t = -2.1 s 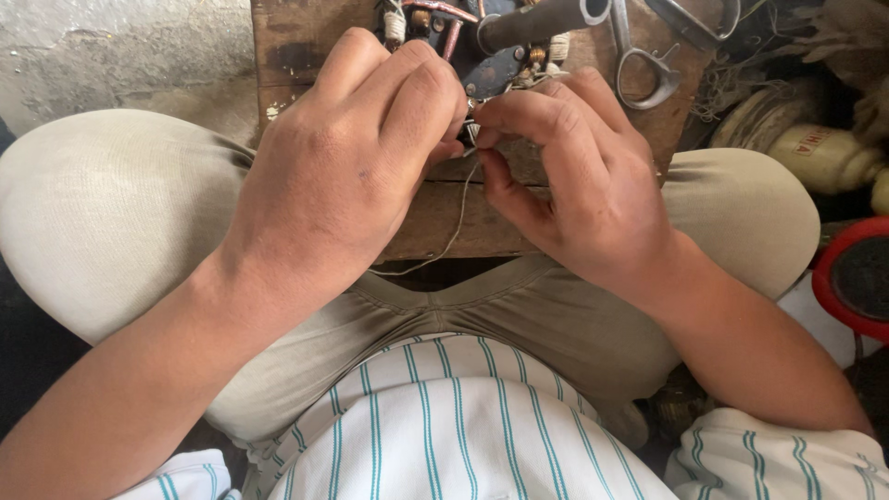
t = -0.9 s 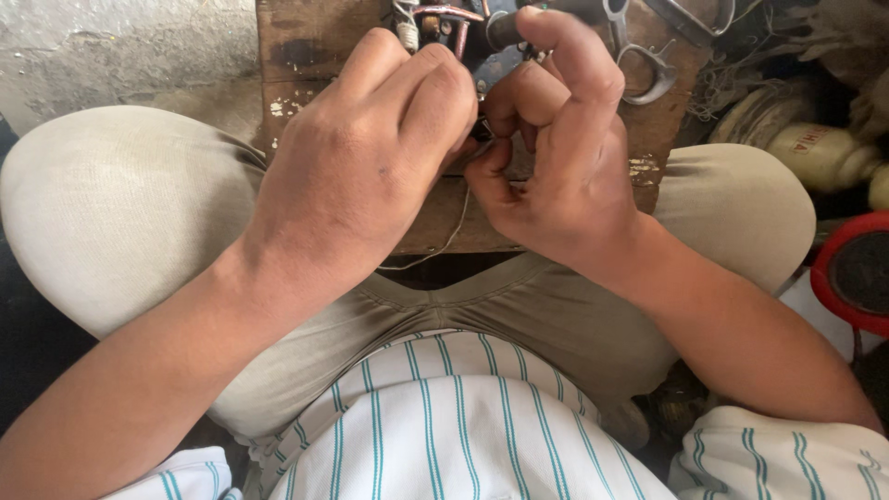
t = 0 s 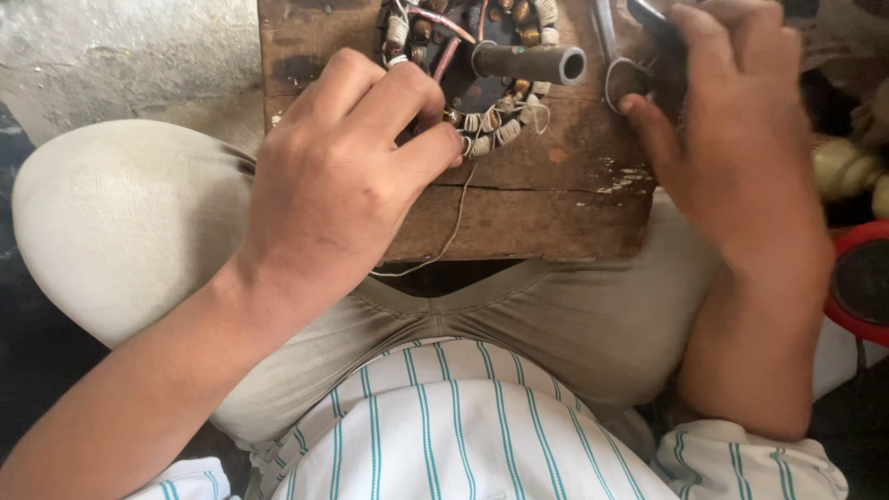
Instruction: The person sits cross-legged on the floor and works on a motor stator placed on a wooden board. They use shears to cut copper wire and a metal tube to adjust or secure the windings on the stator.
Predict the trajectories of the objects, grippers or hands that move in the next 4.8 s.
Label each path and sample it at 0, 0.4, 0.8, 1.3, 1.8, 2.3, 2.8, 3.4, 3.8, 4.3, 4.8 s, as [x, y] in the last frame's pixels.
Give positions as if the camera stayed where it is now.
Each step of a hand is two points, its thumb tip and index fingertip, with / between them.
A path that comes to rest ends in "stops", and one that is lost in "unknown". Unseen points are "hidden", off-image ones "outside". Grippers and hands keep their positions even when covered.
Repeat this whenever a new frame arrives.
round motor stator with metal shaft: [469, 67] [463, 62] [442, 46] stops
large metal shears: [621, 28] [603, 22] [723, 120] [568, 239] [562, 244] [571, 244] [564, 249] [545, 232] [520, 225] [509, 231] [499, 228]
left hand: [451, 137]/[445, 140] [418, 152]/[407, 146] [390, 131]/[376, 122] [389, 132]/[376, 124] [388, 130]/[374, 125] [387, 133]/[374, 125] [389, 130]/[376, 125] [389, 131]/[378, 131] [382, 129]/[374, 133] [375, 135]/[369, 133] [376, 140]/[373, 139]
right hand: [652, 115]/[692, 39] [604, 107]/[643, 67] [675, 273]/[667, 220] [734, 327]/[649, 323] [725, 322]/[645, 333] [753, 343]/[653, 336] [737, 352]/[648, 347] [634, 355]/[617, 315] [571, 324]/[586, 306] [557, 319]/[576, 319] [550, 311]/[572, 318]

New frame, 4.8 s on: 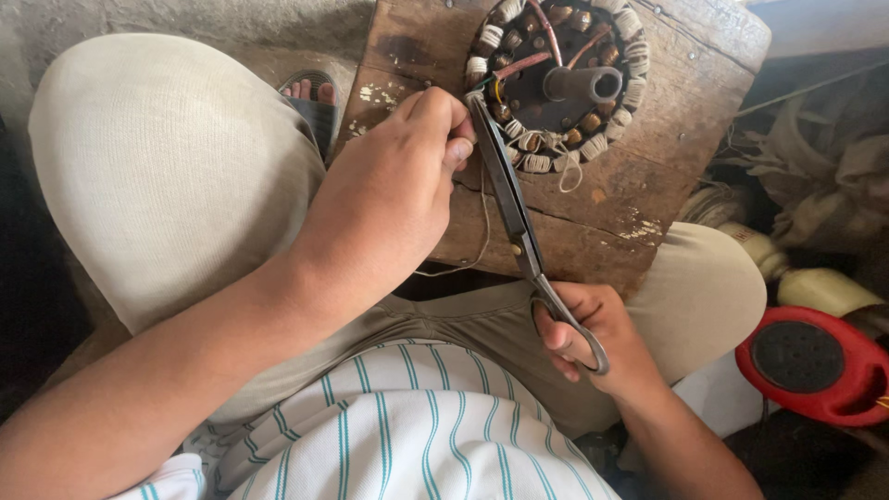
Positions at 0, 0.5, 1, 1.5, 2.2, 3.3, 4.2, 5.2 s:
large metal shears: [525, 247] [550, 268] [549, 276] [554, 276] [560, 276] [566, 275] [567, 256] [546, 248]
left hand: [450, 138]/[446, 136] [459, 125]/[444, 129] [460, 127]/[446, 128] [465, 128]/[449, 127] [466, 127]/[448, 125] [464, 126]/[443, 129] [466, 134]/[447, 136] [473, 109]/[450, 135]
right hand: [555, 332]/[559, 342] [626, 367]/[569, 352] [620, 376]/[565, 363] [657, 372]/[573, 378] [680, 365]/[583, 385] [717, 345]/[599, 395] [592, 356]/[601, 364] [567, 340]/[572, 352]

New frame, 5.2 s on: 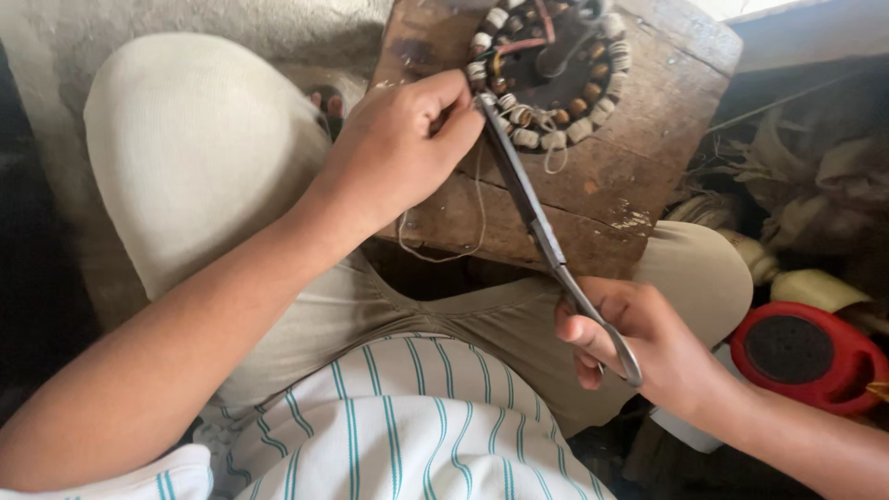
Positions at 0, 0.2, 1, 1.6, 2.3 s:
large metal shears: [545, 239] [551, 240] [567, 240] [546, 220] [589, 261]
left hand: [476, 106]/[455, 131] [473, 127]/[453, 141] [483, 141]/[463, 152] [462, 154]/[444, 163] [427, 59]/outside
right hand: [566, 322]/[571, 339] [574, 322]/[590, 349] [619, 308]/[632, 354] [584, 310]/[589, 328] [594, 363]/[590, 356]

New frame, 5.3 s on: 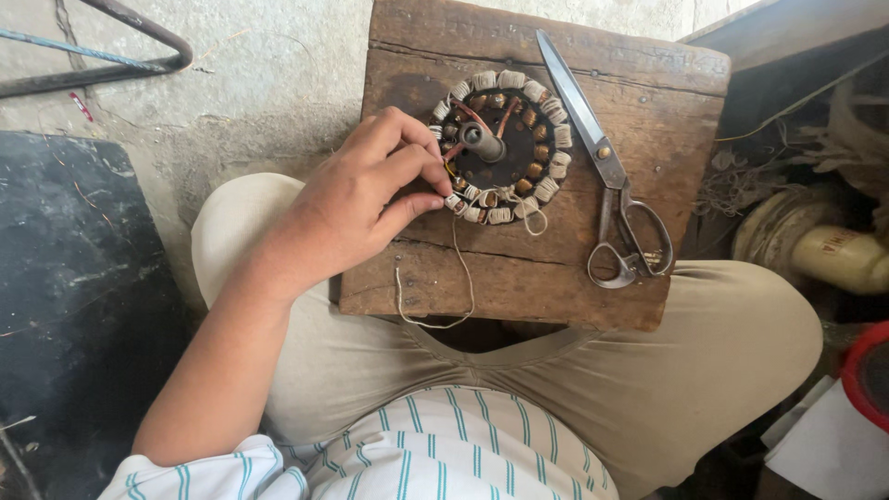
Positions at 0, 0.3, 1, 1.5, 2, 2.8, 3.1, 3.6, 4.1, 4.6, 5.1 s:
round motor stator with metal shaft: [499, 146] [499, 146] [499, 142] [527, 132] [554, 140] [529, 123] [532, 127] [523, 126] [529, 125] [530, 130] [534, 131]
left hand: [440, 206]/[430, 186] [444, 204]/[438, 189] [462, 185]/[455, 168] [526, 161]/[513, 87] [560, 122]/[542, 116] [560, 146]/[535, 122] [576, 163]/[548, 135] [543, 125]/[524, 106] [557, 135]/[532, 113] [601, 188]/[588, 145] [584, 157]/[560, 120]
right hand: [813, 449]/[842, 450] [793, 419]/[824, 421] [499, 278]/[498, 243] [520, 226]/[518, 178] [592, 233]/[611, 208] [581, 193]/[595, 173] [578, 190]/[591, 175] [601, 180]/[612, 168] [580, 182]/[591, 169] [591, 165]/[606, 154] [596, 170]/[606, 155]

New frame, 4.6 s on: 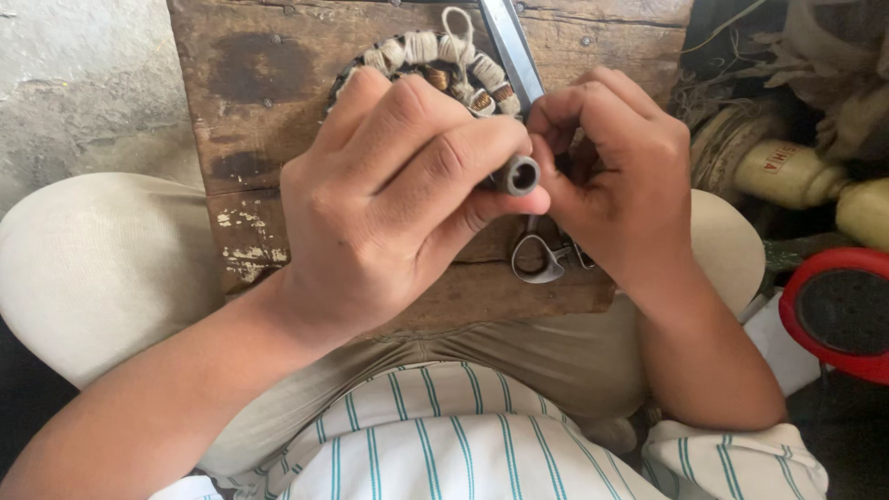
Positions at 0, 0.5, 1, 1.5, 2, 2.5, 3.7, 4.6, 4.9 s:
round motor stator with metal shaft: [428, 132] [428, 137] [427, 133] [421, 130] [425, 131] [426, 129] [438, 137] stops
left hand: [537, 194]/[514, 144] [511, 156]/[472, 106] [521, 174]/[483, 123] [510, 163]/[475, 94] [538, 152]/[505, 77] [512, 134]/[481, 72] [518, 127]/[490, 69] [534, 153]/[505, 95] [535, 151]/[500, 98]
right hand: [525, 135]/[543, 122] [531, 146]/[542, 131] [532, 135]/[536, 123] [545, 145]/[527, 127] [545, 145]/[539, 116] [534, 125]/[548, 119] [554, 135]/[576, 121] [543, 137]/[542, 122] [535, 145]/[518, 132]

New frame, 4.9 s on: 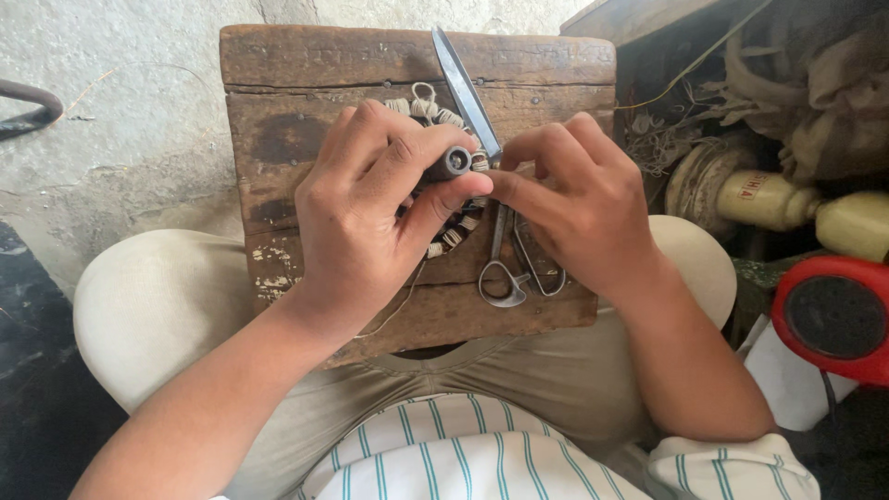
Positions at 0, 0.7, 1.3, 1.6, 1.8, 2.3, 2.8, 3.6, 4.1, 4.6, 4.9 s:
left hand: [494, 180]/[462, 143] [493, 174]/[461, 132] [504, 204]/[488, 162] [509, 210]/[491, 164] [503, 204]/[482, 159] [474, 173]/[451, 136] [470, 169]/[447, 138] [495, 196]/[468, 151] [508, 216]/[492, 164] [491, 194]/[462, 153] [492, 196]/[467, 153]
right hand: [506, 181]/[489, 171] [491, 177]/[484, 154] [491, 183]/[486, 159] [508, 182]/[516, 164] [498, 189]/[506, 172] [492, 175]/[494, 159] [508, 179]/[508, 168] [494, 197]/[508, 195] [502, 189]/[517, 146] [489, 186]/[500, 169] [483, 194]/[501, 173]

